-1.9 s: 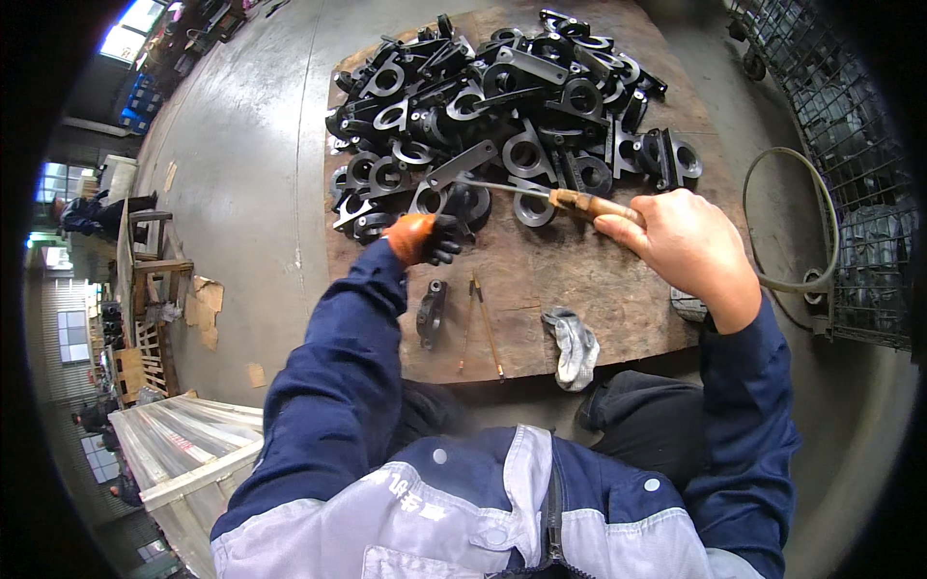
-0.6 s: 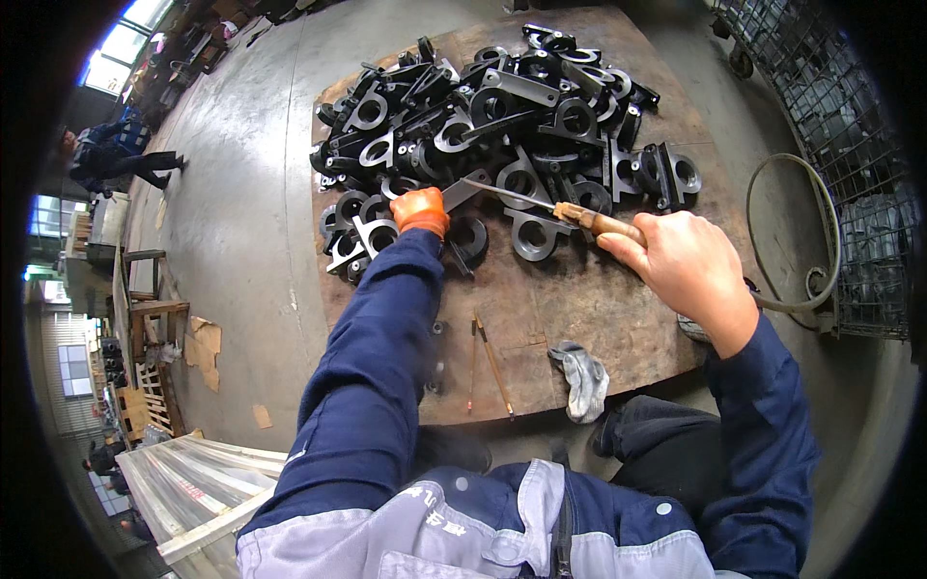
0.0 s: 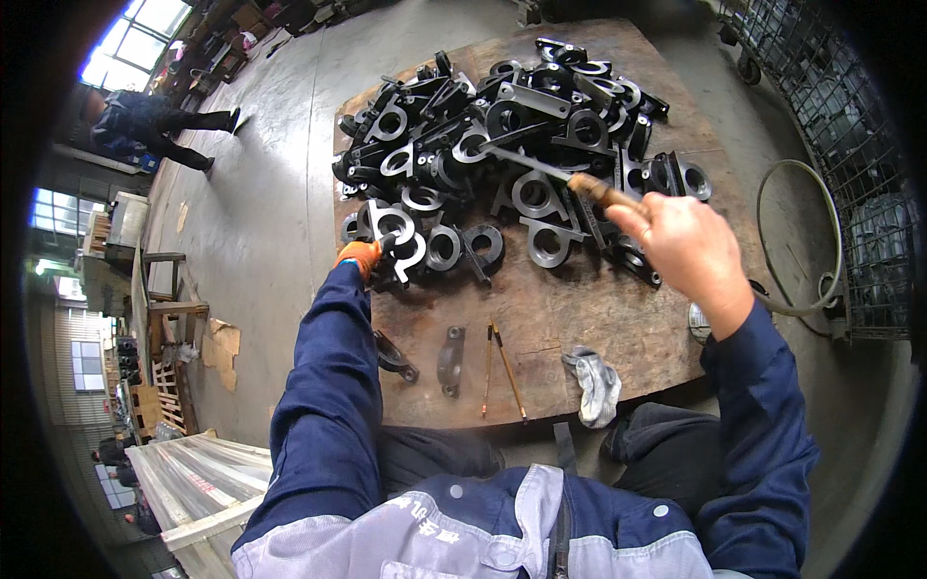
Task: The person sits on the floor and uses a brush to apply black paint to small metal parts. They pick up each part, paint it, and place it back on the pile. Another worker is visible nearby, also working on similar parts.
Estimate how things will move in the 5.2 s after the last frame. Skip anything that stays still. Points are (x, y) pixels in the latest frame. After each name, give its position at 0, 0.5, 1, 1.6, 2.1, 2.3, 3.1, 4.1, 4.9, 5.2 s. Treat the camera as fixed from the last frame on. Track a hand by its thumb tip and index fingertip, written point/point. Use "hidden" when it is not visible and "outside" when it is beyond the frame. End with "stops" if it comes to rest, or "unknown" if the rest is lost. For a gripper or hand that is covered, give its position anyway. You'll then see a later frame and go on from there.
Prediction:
air blow gun with long nozzle and hose: (601, 193) (583, 226) (613, 206) (619, 199) (646, 170) (656, 160) (567, 279) (669, 227) (666, 254) (649, 273)
black metal bearing housing: (445, 174) (443, 172) (448, 183) (387, 192) stops
black metal bearing housing: (471, 145) (471, 145) (471, 145) (471, 145) (477, 132) (471, 136) (439, 255) (453, 292) stops
left hand: (385, 243)/(372, 252) (431, 182)/(407, 184) (435, 182)/(422, 185) (381, 194)/(363, 193) (498, 153)/(476, 130) (492, 148)/(479, 140) (420, 269)/(431, 263) (372, 292)/(402, 282) (516, 266)/(511, 267) (553, 280)/(551, 286)
right hand: (617, 213)/(653, 227) (603, 248)/(645, 248) (628, 228)/(666, 240) (633, 223)/(672, 239) (661, 195)/(696, 214) (672, 185)/(704, 209) (582, 304)/(636, 309) (673, 242)/(710, 251) (669, 274)/(708, 285) (659, 289)/(699, 296)

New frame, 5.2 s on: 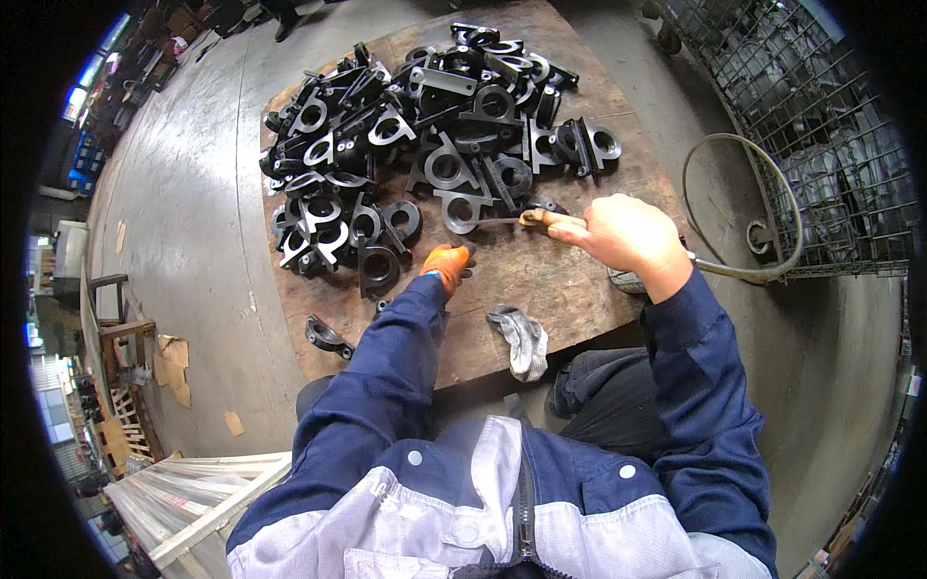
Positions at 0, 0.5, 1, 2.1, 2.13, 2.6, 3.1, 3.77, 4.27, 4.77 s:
air blow gun with long nozzle and hose: (547, 220) (596, 177) (580, 166) (512, 211) (506, 219) (524, 195) (500, 171) (567, 175) (533, 165) (553, 193)
black metal bearing housing: (510, 177) (508, 180) (505, 173) (419, 221) stops
black metal bearing housing: (388, 127) (388, 127) (388, 127) (388, 127) (388, 127) (388, 127) (388, 127) (389, 129) (388, 138) (408, 204)
left hand: (471, 246)/(470, 252) (518, 217)/(505, 218) (489, 186)/(501, 202) (280, 282)/(302, 272) (283, 282)/(304, 272) (314, 271)/(316, 266) (341, 242)/(343, 243) (420, 143)/(399, 150) (385, 150)/(393, 152) (406, 230)/(417, 233)
right hand: (557, 231)/(602, 237) (604, 193)/(641, 212) (592, 184)/(626, 204) (510, 221)/(562, 229) (507, 225)/(559, 232) (530, 205)/(569, 209) (519, 189)/(554, 201) (581, 197)/(616, 211) (550, 180)/(581, 201) (568, 199)/(601, 223)

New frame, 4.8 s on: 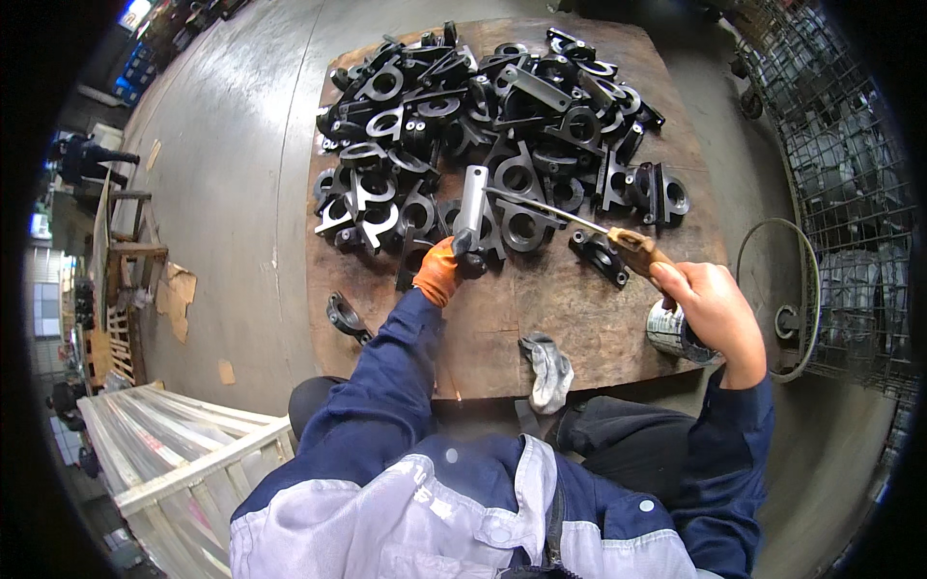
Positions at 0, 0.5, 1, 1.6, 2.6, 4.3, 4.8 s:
air blow gun with long nozzle and hose: (637, 250) (646, 280) (649, 294) (679, 229) (661, 236) (693, 278) (567, 335)
black metal bearing housing: (472, 207) (477, 223) (454, 228) (518, 178) (485, 168) (317, 179) (324, 248)
left hand: (462, 233)/(471, 238) (467, 244)/(477, 253) (416, 244)/(443, 241) (498, 167)/(520, 173) (487, 176)/(476, 173) (336, 190)/(346, 166) (296, 242)/(308, 247)
right hand: (654, 265)/(672, 293) (657, 297)/(683, 322) (668, 300)/(695, 328) (685, 247)/(700, 275) (673, 246)/(693, 278) (713, 318)/(713, 329) (592, 372)/(630, 372)

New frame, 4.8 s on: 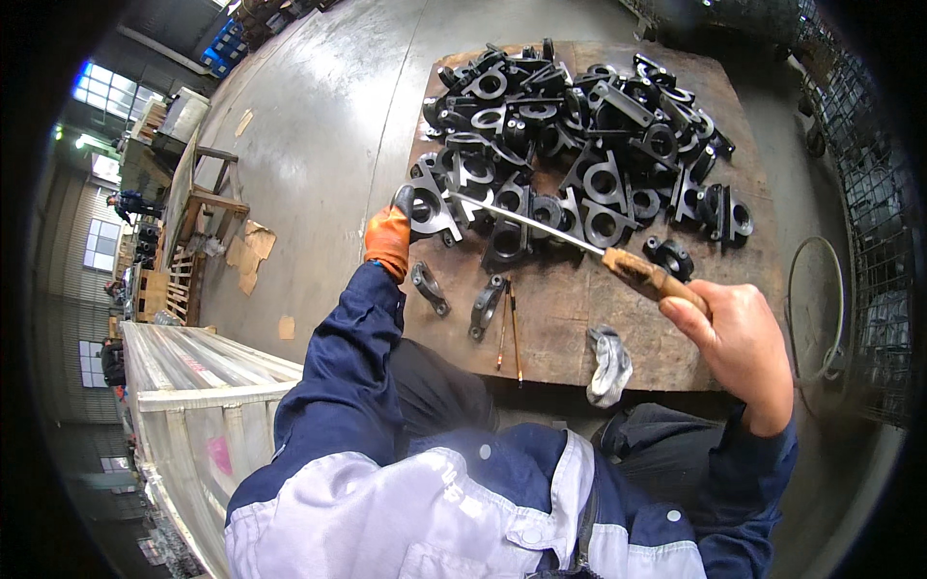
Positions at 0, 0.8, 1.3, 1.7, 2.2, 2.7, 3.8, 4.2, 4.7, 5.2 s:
air blow gun with long nozzle and hose: (642, 275) (669, 298) (651, 315) (659, 301) (641, 310) (704, 263) (755, 266) (752, 286) (698, 336) (726, 358)
black metal bearing housing: (427, 207) (396, 206) (411, 216) (413, 223) (435, 231) (506, 228) (532, 160) stops
black metal bearing housing: (668, 258) (668, 258) (668, 258) (668, 258) (668, 258) (668, 258) (675, 263) (648, 280) (529, 242) (413, 275)
left hand: (397, 204)/(406, 212) (374, 204)/(396, 205) (398, 217)/(406, 231) (433, 262)/(424, 236) (435, 234)/(432, 223) (500, 214)/(490, 221) (677, 248)/(662, 261) (630, 278)/(632, 282) (517, 229)/(516, 223) (417, 263)/(444, 251)
right hand: (662, 303)/(692, 322) (686, 323)/(707, 344) (673, 349)/(694, 361) (684, 328)/(705, 344) (664, 338)/(698, 356) (715, 286)/(734, 316) (765, 286)/(781, 322) (762, 304)/(777, 333) (717, 356)/(738, 378) (746, 389)/(752, 397)

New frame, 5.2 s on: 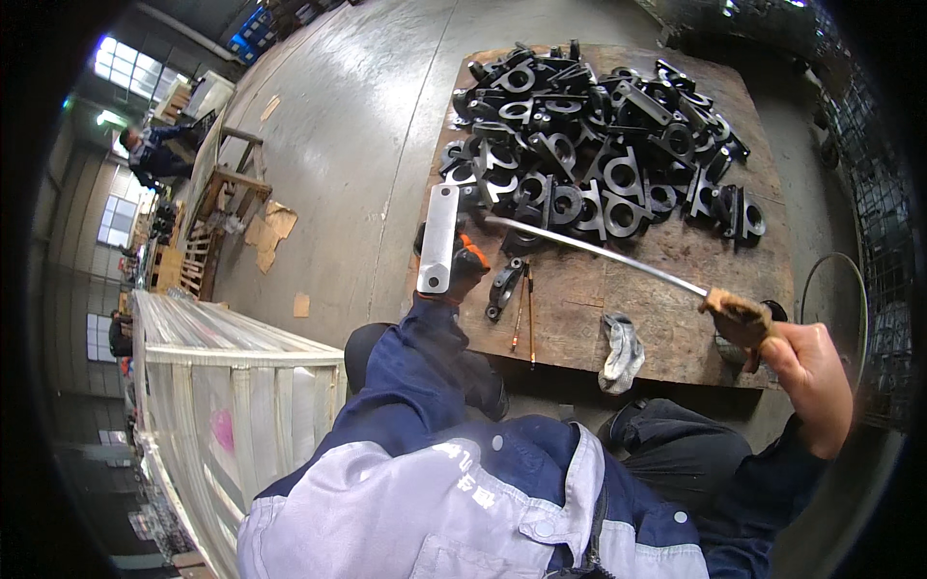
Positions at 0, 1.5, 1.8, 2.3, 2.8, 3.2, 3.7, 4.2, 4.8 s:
air blow gun with long nozzle and hose: (739, 318) (792, 261) (808, 280) (804, 275) (744, 225) (699, 208) (788, 203) (790, 203) (669, 89)
black metal bearing housing: (439, 240) (541, 189) (527, 197) (538, 200) (543, 243) stops
left hand: (443, 233)/(469, 223) (524, 185)/(521, 187) (524, 193)/(510, 196) (523, 196)/(511, 200) (539, 363)/(544, 326) (557, 416)/(571, 386) (557, 378)/(564, 345) (561, 373)/(568, 342) (573, 360)/(575, 340)
right hand: (760, 344)/(764, 364) (796, 272)/(803, 310) (808, 279)/(812, 314) (802, 271)/(810, 300) (747, 248)/(764, 269) (702, 219)/(745, 240) (782, 201)/(811, 238) (785, 196)/(812, 229) (662, 93)/(700, 106)

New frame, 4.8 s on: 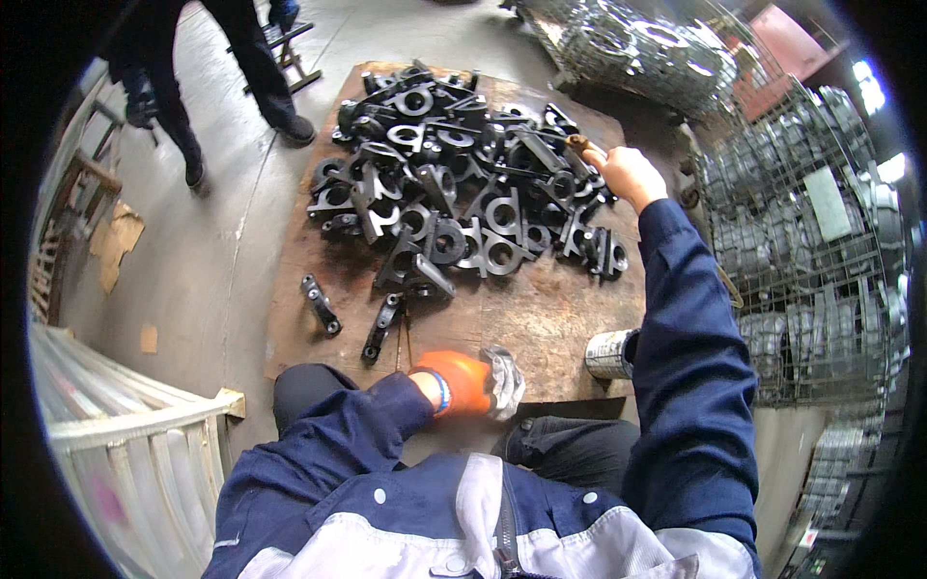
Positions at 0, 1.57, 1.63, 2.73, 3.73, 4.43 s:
air blow gun with long nozzle and hose: (587, 151) (479, 119) (493, 120) (572, 171) (537, 173) (604, 141)
left hand: (486, 402)/(478, 381) (491, 368)/(484, 357) (491, 369)/(483, 358) (493, 385)/(487, 376) (490, 381)/(491, 367) (486, 382)/(479, 361)
right hand: (582, 154)/(608, 169) (471, 137)/(505, 143) (492, 128)/(524, 137) (567, 172)/(597, 188) (545, 177)/(575, 190) (596, 150)/(625, 169)

